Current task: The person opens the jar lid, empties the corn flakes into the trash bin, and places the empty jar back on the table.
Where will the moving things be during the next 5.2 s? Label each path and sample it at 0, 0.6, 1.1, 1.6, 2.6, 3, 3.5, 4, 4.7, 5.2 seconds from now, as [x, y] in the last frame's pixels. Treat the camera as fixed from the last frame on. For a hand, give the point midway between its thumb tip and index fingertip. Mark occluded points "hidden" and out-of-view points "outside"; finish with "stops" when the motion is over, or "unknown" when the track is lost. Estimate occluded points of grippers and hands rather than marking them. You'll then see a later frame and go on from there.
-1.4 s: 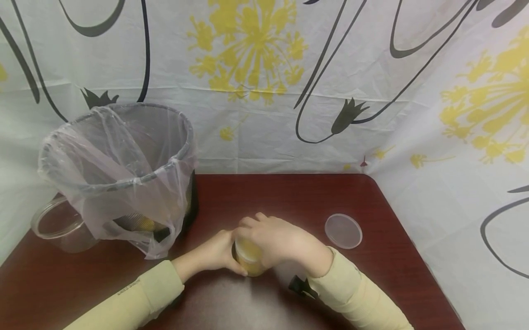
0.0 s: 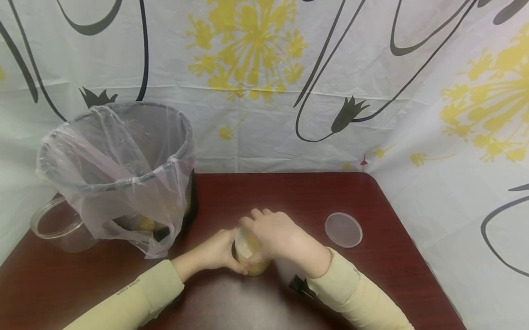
round translucent jar lid: [253, 242] [253, 242] [253, 237] [264, 222] [292, 205] [296, 209] [298, 214] [300, 217] stops
right hand: [249, 247] [250, 248] [248, 246] [260, 226] [289, 206] [294, 209] [296, 212] stops

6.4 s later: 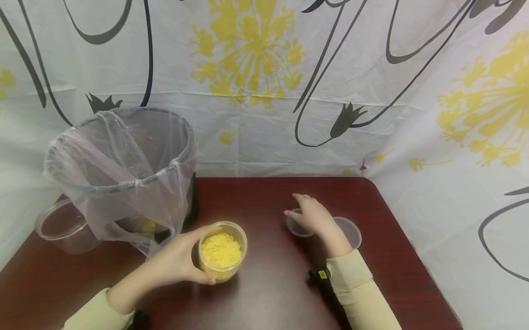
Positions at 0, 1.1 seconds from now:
clear plastic jar: [222, 251] [177, 238]
left hand: [223, 254] [183, 244]
right hand: [293, 203] [263, 170]

